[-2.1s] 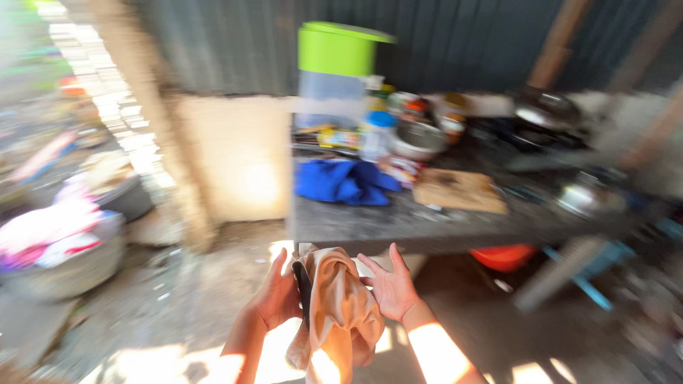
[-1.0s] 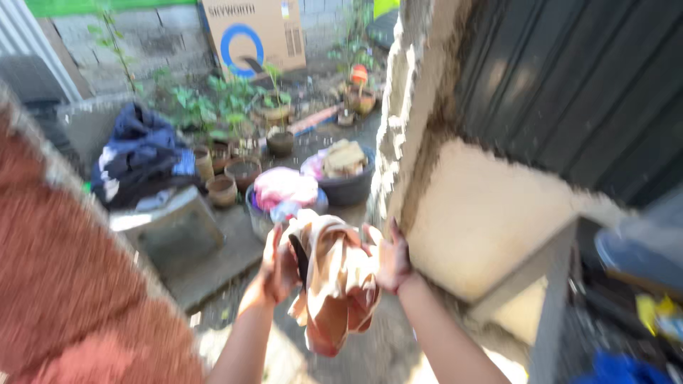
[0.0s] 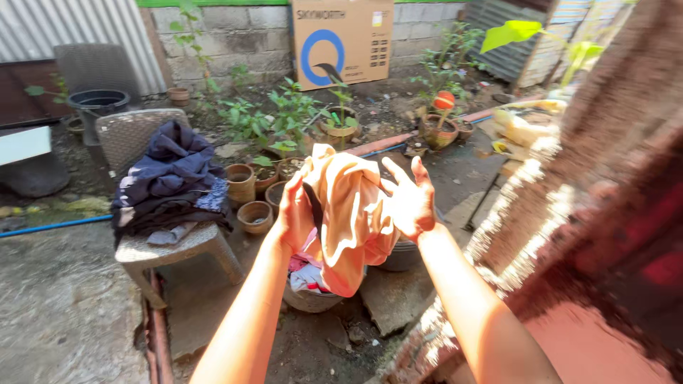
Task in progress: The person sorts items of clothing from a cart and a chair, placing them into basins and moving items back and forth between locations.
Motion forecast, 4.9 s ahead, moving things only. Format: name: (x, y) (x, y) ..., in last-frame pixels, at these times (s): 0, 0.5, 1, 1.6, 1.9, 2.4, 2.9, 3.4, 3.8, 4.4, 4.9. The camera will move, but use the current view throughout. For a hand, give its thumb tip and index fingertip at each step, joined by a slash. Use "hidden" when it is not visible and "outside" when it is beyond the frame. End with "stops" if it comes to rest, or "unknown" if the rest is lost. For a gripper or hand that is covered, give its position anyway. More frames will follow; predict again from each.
beige garment with black trim: (346, 215) (336, 171) (342, 159) (342, 177) (344, 193) (328, 194) (328, 194) (328, 194) hidden hidden hidden
left hand: (298, 175)/(330, 167) (304, 128)/(321, 133) (319, 120)/(335, 127) (324, 145)/(334, 155) (336, 156)/(332, 160) (332, 120)/(335, 123) (301, 107)/(301, 109) (203, 147)/(202, 144) (140, 292)/(130, 287) outside unknown
right hand: (421, 160)/(381, 159) (383, 118)/(361, 127) (377, 118)/(362, 128) (370, 140)/(362, 149) (372, 156)/(368, 165) (378, 133)/(372, 140) (353, 107)/(345, 114) (273, 112)/(257, 120) (167, 209)/(149, 229) outside unknown

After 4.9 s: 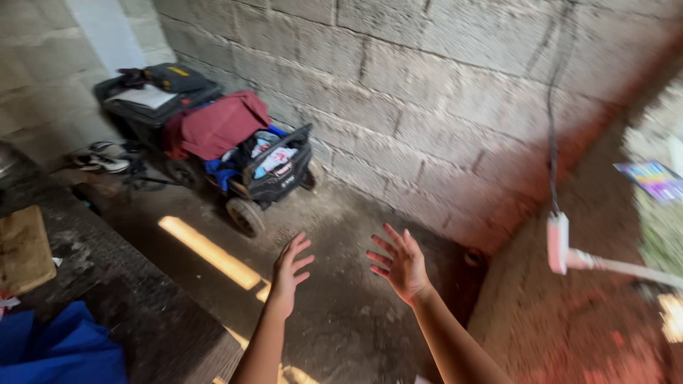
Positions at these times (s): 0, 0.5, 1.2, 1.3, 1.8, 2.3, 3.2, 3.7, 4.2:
gray-blue garment: hidden hidden (255, 128) (255, 128) (255, 128) (255, 128) (255, 128) (255, 128) (264, 140)
left hand: (293, 243)/(301, 233) (218, 207)/(220, 201) (175, 130)/(193, 129) (176, 122)/(196, 120) (177, 86)/(186, 89) (169, 80)/(174, 88) (191, 91)/(197, 98) (227, 115)/(232, 124) (244, 135)/(247, 140)
right hand: (406, 230)/(385, 225) (344, 157)/(325, 161) (273, 86)/(249, 98) (274, 74)/(246, 86) (247, 45)/(229, 59) (242, 49)/(232, 64) (258, 71)/(254, 82) (278, 105)/(275, 113) (275, 135)/(279, 142)

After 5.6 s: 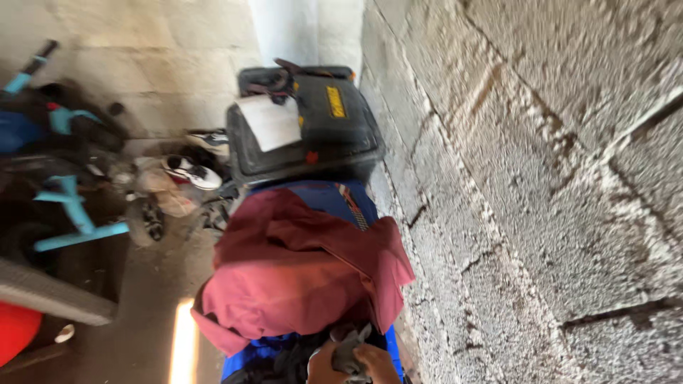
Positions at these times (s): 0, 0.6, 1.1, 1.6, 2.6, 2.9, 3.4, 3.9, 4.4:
gray-blue garment: (350, 352) (356, 305) (274, 327) outside hidden hidden hidden hidden hidden
left hand: (373, 365)/(356, 322) (360, 319)/(355, 284) (248, 351)/(248, 316) outside unknown
right hand: (352, 343)/(347, 343) (353, 304)/(346, 297) (271, 349)/(269, 303) outside unknown

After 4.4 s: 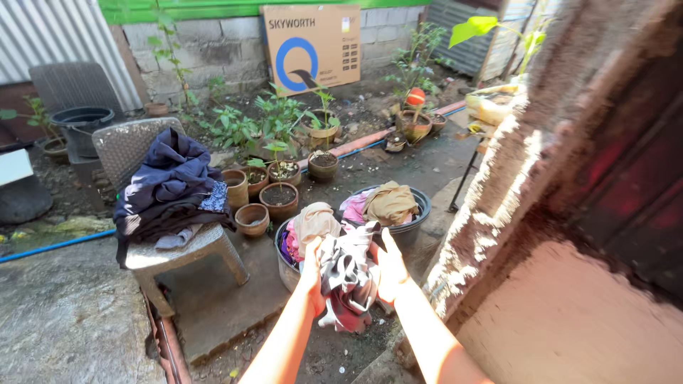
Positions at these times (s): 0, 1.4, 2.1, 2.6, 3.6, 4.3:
gray-blue garment: (348, 275) (342, 152) (340, 152) (335, 188) (321, 187) (321, 187)
left hand: (316, 239)/(338, 246) (328, 130)/(338, 136) (328, 135)/(335, 137) (329, 181)/(328, 182) (318, 237)/(319, 234) (313, 223)/(315, 214)
right hand: (386, 230)/(354, 235) (355, 128)/(340, 137) (350, 139)/(343, 150) (341, 181)/(341, 188) (326, 230)/(323, 222) (326, 223)/(323, 214)

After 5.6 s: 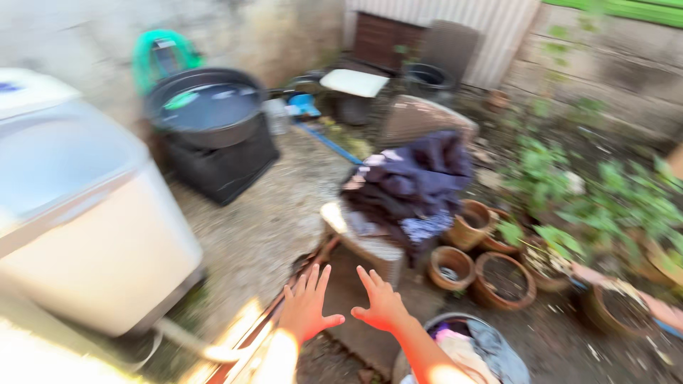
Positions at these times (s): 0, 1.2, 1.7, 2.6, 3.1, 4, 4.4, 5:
left hand: (343, 323)/(325, 266) outside unknown
right hand: (355, 315)/(362, 267) outside outside unknown

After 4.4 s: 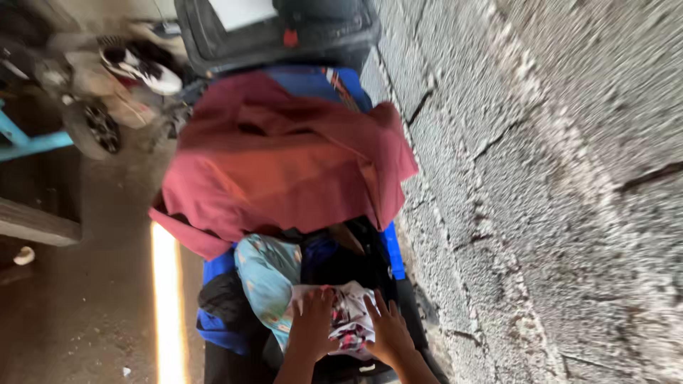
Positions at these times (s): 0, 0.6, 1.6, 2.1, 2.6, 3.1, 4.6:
white cloth with red print: (344, 317) (346, 328) outside outside hidden hidden hidden
left hand: (337, 343)/(327, 290) (328, 334)/(332, 317) outside unknown
right hand: (368, 344)/(367, 295) (355, 325)/(350, 310) outside unknown

